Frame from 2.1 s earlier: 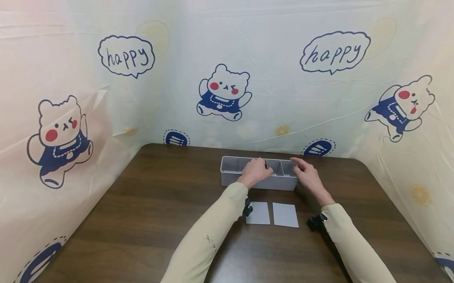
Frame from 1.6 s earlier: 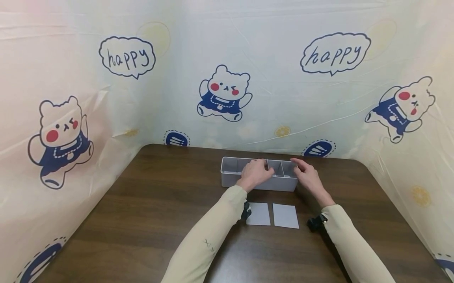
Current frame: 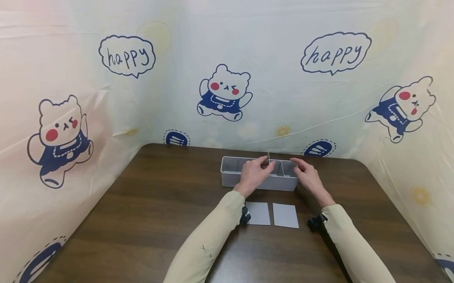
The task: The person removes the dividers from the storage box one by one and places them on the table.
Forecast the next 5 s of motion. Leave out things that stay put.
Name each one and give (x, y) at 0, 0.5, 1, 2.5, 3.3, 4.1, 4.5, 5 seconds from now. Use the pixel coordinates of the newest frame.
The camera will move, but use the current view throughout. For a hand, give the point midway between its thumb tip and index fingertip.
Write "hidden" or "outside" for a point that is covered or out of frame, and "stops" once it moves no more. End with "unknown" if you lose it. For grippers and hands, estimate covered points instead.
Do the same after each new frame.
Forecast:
gray plastic divider: (269, 163) (270, 162) (269, 159) (269, 158) (267, 163) (259, 170) (254, 174) (252, 182)
left hand: (265, 161) (266, 163) (265, 159) (258, 153) (257, 158) (249, 162) (245, 167) (244, 175)

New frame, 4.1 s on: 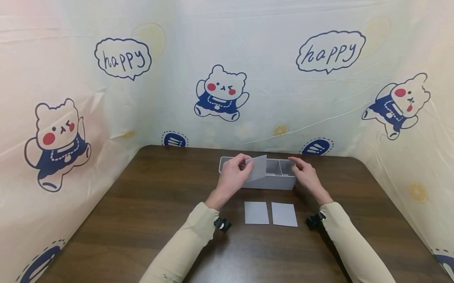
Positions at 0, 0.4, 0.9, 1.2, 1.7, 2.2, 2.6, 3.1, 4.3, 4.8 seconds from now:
gray plastic divider: (256, 169) (253, 173) (251, 179) (249, 181) (240, 187) (236, 194) (235, 197) (231, 200) (228, 210) (227, 211)
left hand: (246, 162) (242, 167) (241, 175) (238, 177) (230, 181) (227, 185) (226, 190) (223, 192) (218, 200) (218, 199)

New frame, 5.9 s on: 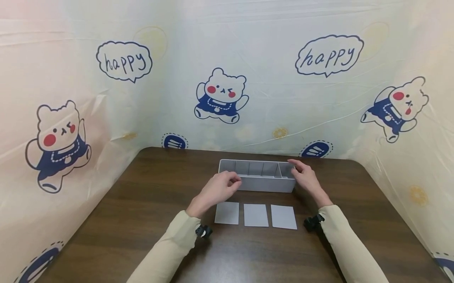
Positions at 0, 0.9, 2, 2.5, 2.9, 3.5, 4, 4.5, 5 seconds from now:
left hand: (235, 184) (259, 173) (268, 167) (270, 165) (274, 166) (275, 169) (276, 170) stops

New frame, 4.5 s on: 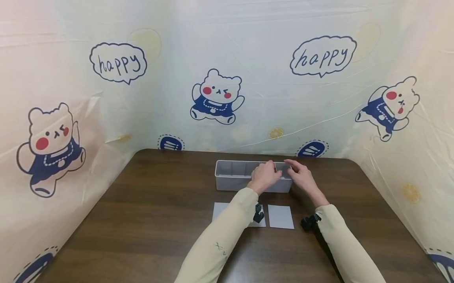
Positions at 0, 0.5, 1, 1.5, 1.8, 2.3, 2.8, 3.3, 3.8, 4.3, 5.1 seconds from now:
gray plastic divider: (275, 168) (275, 168) (275, 168) (275, 169) (276, 169) (277, 168) (278, 167) (279, 164) (280, 161) stops
left hand: (271, 171) (272, 173) (273, 177) (271, 177) (272, 176) (274, 171) (275, 172) (275, 167) (276, 164) (270, 160) (268, 153)

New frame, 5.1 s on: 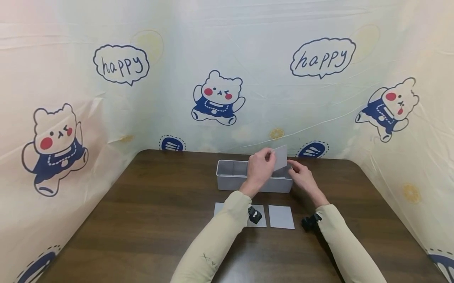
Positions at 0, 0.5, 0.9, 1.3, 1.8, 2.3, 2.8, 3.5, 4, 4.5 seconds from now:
gray plastic divider: (279, 159) (275, 161) (269, 162) (265, 165) (262, 169) (257, 170) (247, 171) (238, 180) (232, 181) (223, 185)
left hand: (269, 153) (264, 154) (258, 156) (253, 158) (250, 162) (245, 163) (235, 164) (227, 174) (221, 175) (212, 177)

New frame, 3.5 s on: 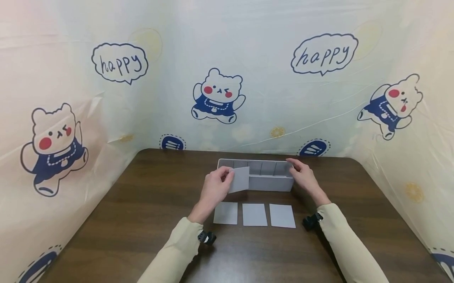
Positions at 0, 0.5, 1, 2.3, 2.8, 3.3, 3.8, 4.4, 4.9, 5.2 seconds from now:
gray plastic divider: (238, 179) (232, 180) (224, 184) (208, 187) (201, 190) (200, 198) (200, 204) (196, 210) stops
left hand: (228, 173) (221, 174) (212, 176) (197, 178) (189, 180) (189, 187) (189, 195) (186, 202) stops

